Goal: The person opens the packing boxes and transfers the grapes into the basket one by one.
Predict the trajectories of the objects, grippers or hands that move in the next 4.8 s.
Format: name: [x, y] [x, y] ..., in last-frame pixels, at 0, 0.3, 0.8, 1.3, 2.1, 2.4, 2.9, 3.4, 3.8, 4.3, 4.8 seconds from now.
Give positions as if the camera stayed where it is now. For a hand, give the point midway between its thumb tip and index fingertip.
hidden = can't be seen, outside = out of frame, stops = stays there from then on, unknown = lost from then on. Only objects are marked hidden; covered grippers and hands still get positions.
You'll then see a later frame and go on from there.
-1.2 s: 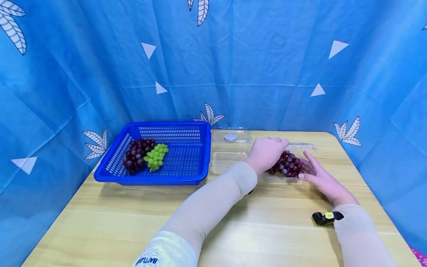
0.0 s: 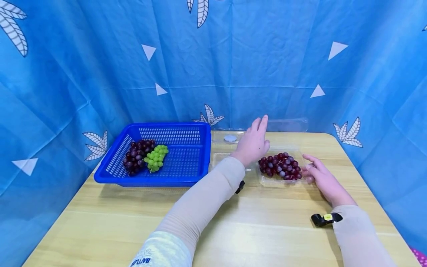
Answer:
bunch of red grapes: [280, 166] [280, 166] [280, 166] [285, 167] [287, 168] [288, 168] [288, 170] [288, 169] [288, 167] [291, 161] [291, 152]
left hand: [265, 127] [265, 128] [271, 149] [290, 166] [292, 168] [291, 169] [297, 169] [291, 169] [289, 164] [288, 153] [288, 144]

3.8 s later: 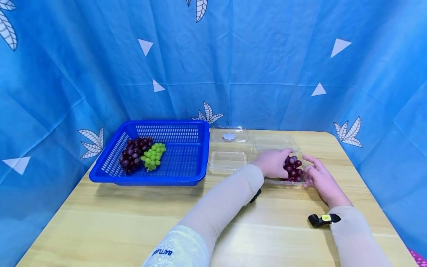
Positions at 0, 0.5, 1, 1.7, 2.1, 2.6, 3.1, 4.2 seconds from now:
bunch of red grapes: [288, 167] [291, 161] [291, 151] [241, 128] [208, 122] [181, 128] [179, 142] [175, 152]
left hand: [289, 164] [288, 153] [288, 144] [236, 121] [202, 117] [176, 124] [175, 131] [170, 141]

